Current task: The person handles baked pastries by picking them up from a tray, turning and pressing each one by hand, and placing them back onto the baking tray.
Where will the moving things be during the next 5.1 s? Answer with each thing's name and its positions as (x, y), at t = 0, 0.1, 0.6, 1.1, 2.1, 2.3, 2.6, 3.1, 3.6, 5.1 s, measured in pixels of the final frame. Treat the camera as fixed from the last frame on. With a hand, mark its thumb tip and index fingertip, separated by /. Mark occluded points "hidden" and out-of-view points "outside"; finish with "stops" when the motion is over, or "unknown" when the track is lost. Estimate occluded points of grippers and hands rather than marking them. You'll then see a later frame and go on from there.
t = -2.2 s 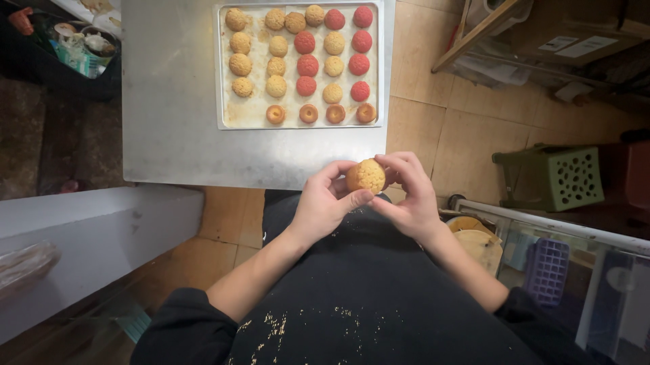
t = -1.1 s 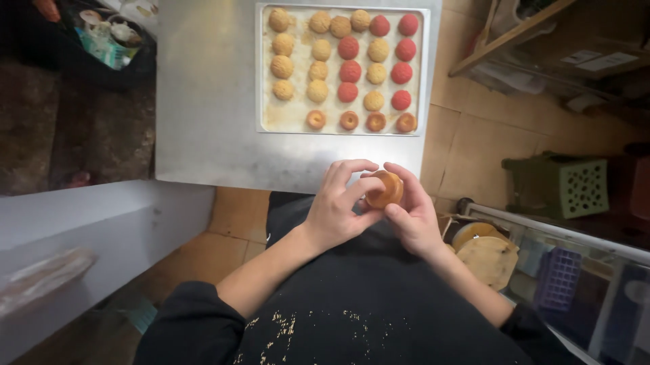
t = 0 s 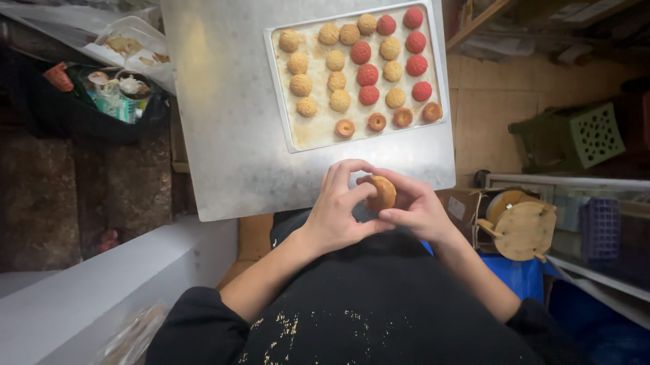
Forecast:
golden crackle-top puff pastry: (380, 193) (386, 188) (386, 193) (370, 193) (363, 191) (363, 187) (363, 180) (359, 171) (316, 126) (320, 132)
left hand: (390, 228)/(375, 195) (390, 230)/(377, 193) (387, 229)/(381, 197) (362, 209)/(379, 195) (334, 169)/(370, 190) (334, 170)/(370, 186) (359, 192)/(366, 183) (355, 182)/(359, 175) (317, 146)/(315, 136) (310, 120)/(306, 99)
right hand: (383, 212)/(374, 170) (385, 211)/(377, 168) (380, 217)/(380, 173) (367, 212)/(368, 182) (361, 209)/(361, 177) (363, 205)/(360, 174) (359, 200)/(361, 168) (355, 193)/(357, 157) (393, 204)/(415, 172) (403, 222)/(414, 205)

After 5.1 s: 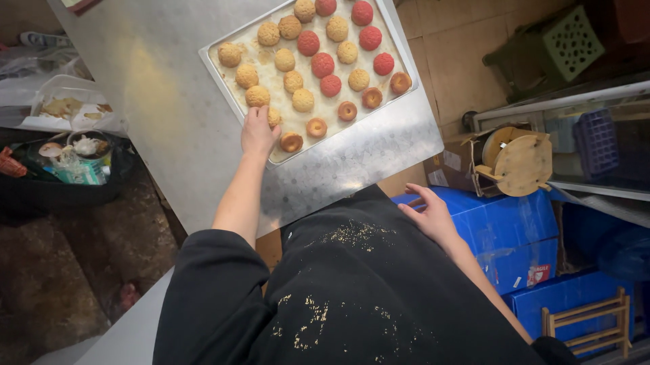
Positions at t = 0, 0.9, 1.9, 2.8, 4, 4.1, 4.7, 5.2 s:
golden crackle-top puff pastry: (273, 118) (351, 190) (358, 189) (364, 186) (356, 193) (357, 190) (363, 202) (365, 202)
left hand: (279, 128)/(268, 108) (346, 186)/(340, 171) (360, 195)/(354, 192) (333, 176)/(361, 179) (340, 182)/(367, 183) (339, 185)/(365, 182) (340, 199)/(366, 190) (348, 202)/(371, 194)
right hand: (401, 207)/(408, 185) (344, 208)/(339, 167) (347, 208)/(337, 173) (353, 200)/(354, 165) (355, 213)/(358, 168) (356, 211)/(358, 166) (378, 218)/(367, 171) (376, 208)/(364, 174)

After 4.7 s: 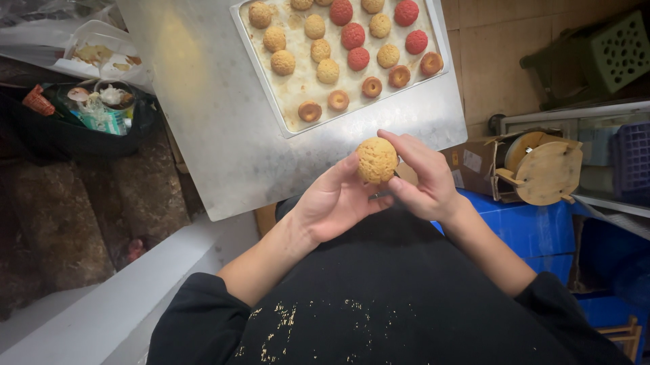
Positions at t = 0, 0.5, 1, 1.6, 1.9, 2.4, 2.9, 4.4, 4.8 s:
golden crackle-top puff pastry: (376, 160) (377, 164) (380, 166) (297, 98) (292, 98) (293, 97) (293, 97) (291, 83) (350, 113)
left hand: (352, 154)/(380, 152) (360, 162)/(385, 160) (361, 163)/(389, 169) (311, 111)/(302, 108) (298, 107)/(290, 98) (284, 79)/(271, 61) (290, 73)/(274, 51) (285, 80)/(294, 84) (356, 117)/(349, 118)
right hand: (389, 181)/(384, 131) (388, 173)/(381, 137) (393, 183)/(386, 148) (399, 169)/(399, 138) (427, 167)/(430, 143) (429, 143)/(428, 120) (428, 160)/(431, 139) (414, 179)/(416, 157) (397, 150)/(390, 137)

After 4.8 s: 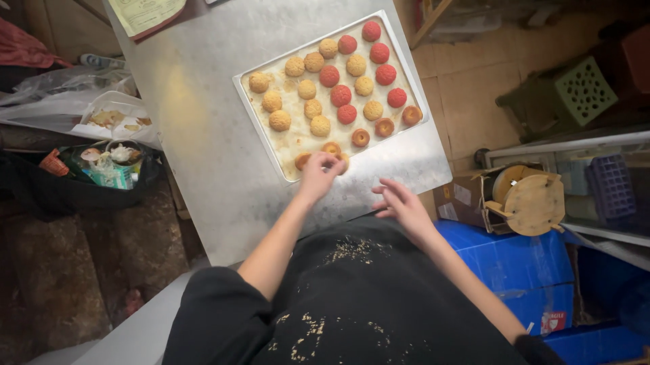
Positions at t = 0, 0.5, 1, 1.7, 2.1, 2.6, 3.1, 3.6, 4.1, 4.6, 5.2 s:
golden crackle-top puff pastry: (340, 162) (367, 189) (354, 195) (367, 196) (339, 171) (283, 150) (288, 147) stops
golden crackle-top puff pastry: (279, 121) (279, 121) (279, 121) (279, 121) (279, 121) (279, 121) (279, 121) (277, 119) (278, 120) (375, 180) (467, 172)
left hand: (346, 165)/(340, 166) (365, 204)/(365, 190) (349, 197)/(361, 193) (363, 203)/(367, 197) (335, 178)/(331, 166) (282, 153)/(275, 149) (291, 125)/(272, 108) (283, 126)/(266, 110) (288, 127)/(267, 108) (358, 183)/(367, 161) (463, 184)/(467, 167)
right hand: (385, 195)/(378, 182) (367, 203)/(367, 179) (351, 211)/(359, 184) (360, 212)/(369, 185) (350, 207)/(358, 160) (383, 214)/(397, 178) (400, 223)/(415, 193) (389, 222)/(399, 192) (398, 231)/(410, 204) (380, 212)/(395, 160) (466, 196)/(450, 147)

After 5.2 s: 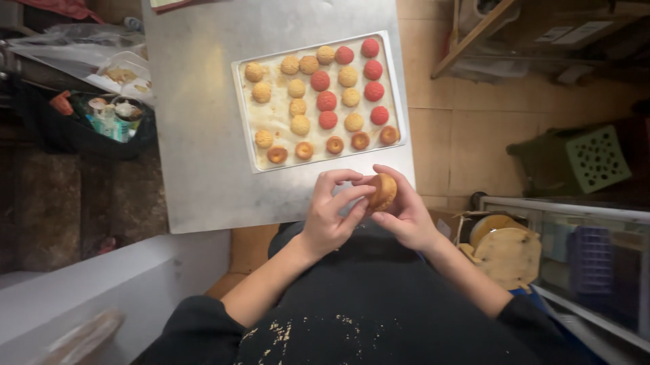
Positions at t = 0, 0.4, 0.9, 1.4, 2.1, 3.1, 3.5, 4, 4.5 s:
golden crackle-top puff pastry: (380, 193) (411, 192) (415, 188) (384, 192) (257, 190) (300, 181) (323, 182) (327, 197) (319, 202)
left hand: (367, 201)/(370, 185) (415, 213)/(405, 192) (422, 215)/(410, 186) (390, 206)/(380, 201) (233, 178)/(269, 182) (288, 185)/(307, 186) (328, 205)/(319, 187) (332, 224)/(325, 201) (328, 222)/(317, 203)
right hand: (376, 216)/(377, 167) (418, 208)/(393, 172) (424, 199)/(397, 165) (388, 205)/(368, 180) (262, 210)/(259, 172) (303, 202)/(295, 166) (323, 207)/(319, 168) (341, 199)/(329, 184) (335, 184)/(321, 196)

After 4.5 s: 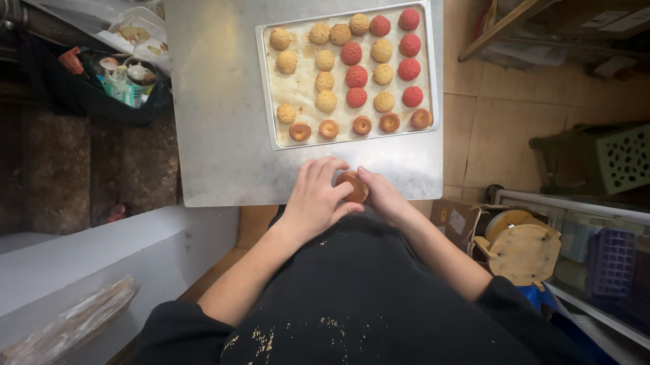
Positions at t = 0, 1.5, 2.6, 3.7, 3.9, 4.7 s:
golden crackle-top puff pastry: (351, 188) (296, 92) stops
golden crackle-top puff pastry: (286, 62) (286, 62) (285, 71) (379, 162) (382, 158) (384, 164)
left hand: (360, 210)/(350, 189) (297, 86)/(281, 62) (286, 81)/(289, 67) (370, 186)/(370, 166) (373, 184)/(374, 155) (391, 192)/(386, 162)
right hand: (365, 168)/(347, 180) (389, 193)/(383, 185) (386, 181)/(379, 172) (392, 165)/(376, 150) (400, 147)/(371, 142) (403, 148)/(371, 157)

